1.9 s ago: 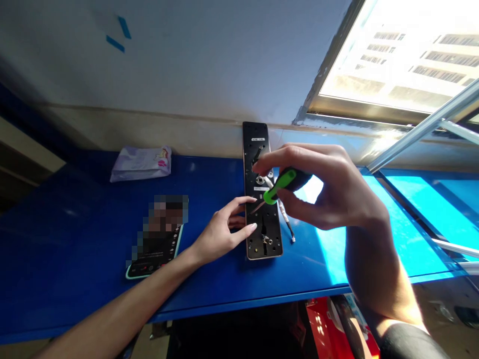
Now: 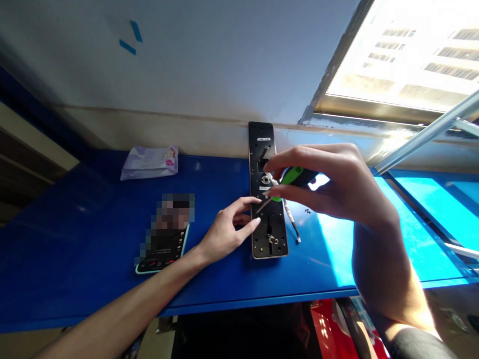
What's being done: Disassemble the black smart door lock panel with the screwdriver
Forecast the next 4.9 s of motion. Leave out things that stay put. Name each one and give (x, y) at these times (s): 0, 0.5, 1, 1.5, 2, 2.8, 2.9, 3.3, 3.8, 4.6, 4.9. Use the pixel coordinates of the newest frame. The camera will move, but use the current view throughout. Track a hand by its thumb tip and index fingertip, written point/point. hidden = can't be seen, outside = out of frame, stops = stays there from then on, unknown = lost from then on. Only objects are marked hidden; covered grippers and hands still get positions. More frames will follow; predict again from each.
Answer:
green and black screwdriver: (286, 182) (286, 180) (292, 177) (353, 168) (372, 172) (377, 167) (373, 164) (356, 155) (303, 210) (288, 243) (285, 248)
small black screw: (257, 212) (258, 212) (256, 211) (280, 207) hidden hidden hidden hidden hidden hidden hidden
left hand: (262, 219)/(261, 202) (263, 219)/(262, 203) (258, 213)/(257, 213) (285, 209)/(290, 209) (295, 202)/(299, 211) (304, 205)/(313, 213) (305, 203)/(315, 211) (261, 202)/(270, 198) (240, 243)/(260, 232) (238, 247)/(259, 245) (238, 246)/(258, 242)
right hand: (270, 193)/(265, 176) (276, 186)/(260, 172) (291, 182)/(274, 160) (345, 170)/(331, 150) (366, 174)/(345, 162) (374, 170)/(351, 157) (371, 167)/(349, 156) (346, 160)/(340, 131) (285, 218)/(291, 188) (258, 264)/(252, 234) (260, 266)/(257, 238)

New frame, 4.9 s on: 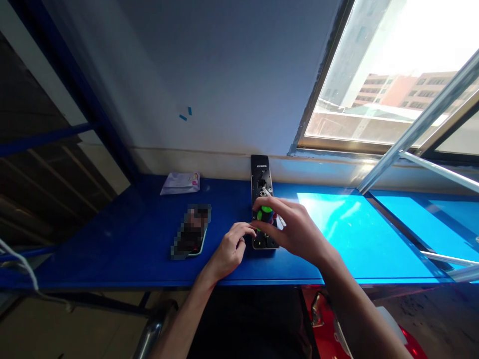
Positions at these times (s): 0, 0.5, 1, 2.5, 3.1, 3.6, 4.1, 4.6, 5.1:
green and black screwdriver: (264, 215) (271, 220) (266, 224) (272, 222) stops
left hand: (242, 239)/(256, 237) (256, 243)/(258, 227) (260, 247)/(260, 225) (245, 234)/(254, 230) (245, 238)/(258, 230) stops
right hand: (252, 223)/(251, 211) (255, 220)/(262, 227) (260, 229)/(243, 216) (260, 215)/(259, 215) (264, 216)/(258, 206) (271, 217)/(258, 203) (269, 222)/(255, 204) (264, 222)/(253, 202) (258, 217)/(257, 212)

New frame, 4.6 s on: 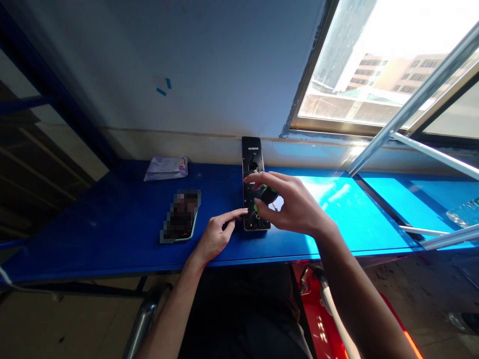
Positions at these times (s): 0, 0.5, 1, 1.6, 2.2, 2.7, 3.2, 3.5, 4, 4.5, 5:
right hand: (254, 203)/(242, 183) (248, 198)/(247, 194) (250, 195)/(246, 194) (259, 202)/(243, 186) (248, 198)/(248, 197) (254, 196)/(244, 191) (261, 197)/(245, 181) (250, 199)/(253, 197) (248, 199)/(249, 197) (252, 197)/(250, 197) (262, 202)/(248, 181)

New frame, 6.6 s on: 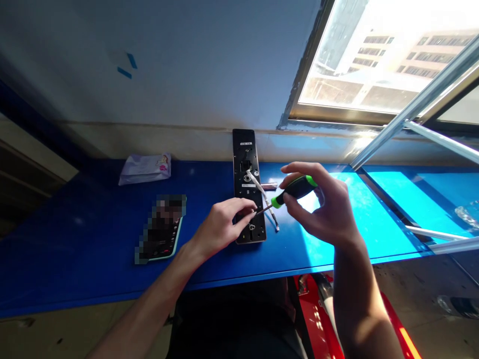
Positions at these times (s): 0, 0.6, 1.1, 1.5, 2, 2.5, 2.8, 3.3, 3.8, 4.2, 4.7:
green and black screwdriver: (286, 195) (331, 182) (328, 181) (326, 181) (299, 199) (284, 217) (288, 223) (288, 223) (286, 223) (290, 221) (291, 220)
left hand: (253, 213)/(257, 211) (281, 199)/(285, 204) (280, 201)/(285, 206) (278, 198)/(284, 205) (249, 219)/(266, 215) (249, 241)/(271, 228) (262, 246)/(269, 220) (259, 244)/(261, 209) stops
right hand: (286, 199)/(282, 175) (329, 182)/(328, 165) (327, 183)/(326, 167) (323, 182)/(325, 166) (295, 202)/(294, 183) (280, 220)/(275, 209) (271, 217)/(285, 224) (271, 218)/(269, 217) (275, 217)/(266, 211) (276, 215)/(272, 209) (278, 211)/(269, 205)

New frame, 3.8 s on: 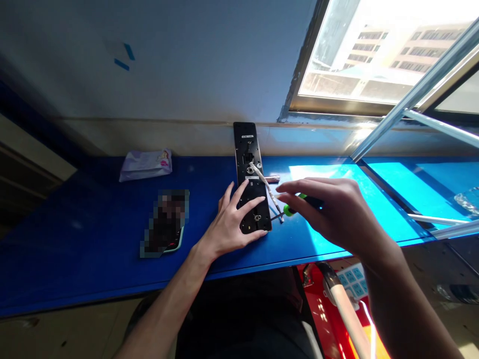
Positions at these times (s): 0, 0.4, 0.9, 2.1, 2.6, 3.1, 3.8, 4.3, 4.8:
right hand: (284, 200)/(274, 195) (284, 198)/(279, 194) (286, 194)/(276, 190) (284, 199)/(272, 190) (282, 196)/(275, 191) (287, 194)/(272, 187) (283, 195)/(279, 193) (284, 194)/(274, 186) (285, 195)/(272, 189)

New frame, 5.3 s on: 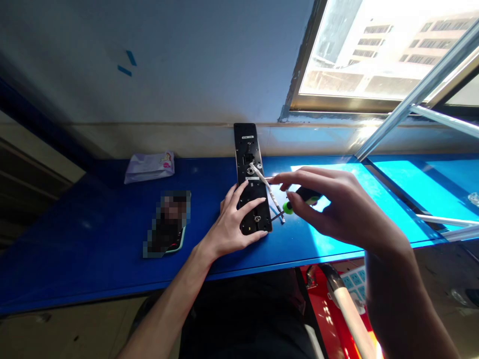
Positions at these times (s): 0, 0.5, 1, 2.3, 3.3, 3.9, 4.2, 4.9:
green and black screwdriver: (295, 202) (296, 199) (296, 200) (327, 164) (324, 166) (313, 173) (315, 172) (320, 171)
left hand: (263, 232)/(264, 200) (263, 232)/(264, 202) (267, 229)/(268, 213) (280, 191)/(281, 196) (284, 191)/(286, 196) (281, 198)/(281, 203) (280, 199)/(278, 205) (281, 204)/(281, 208)
right hand: (287, 197)/(270, 188) (288, 199)/(273, 181) (288, 197)/(273, 178) (328, 160)/(326, 145) (326, 162)/(329, 147) (320, 169)/(322, 153) (318, 165)/(323, 153) (324, 166)/(330, 154)

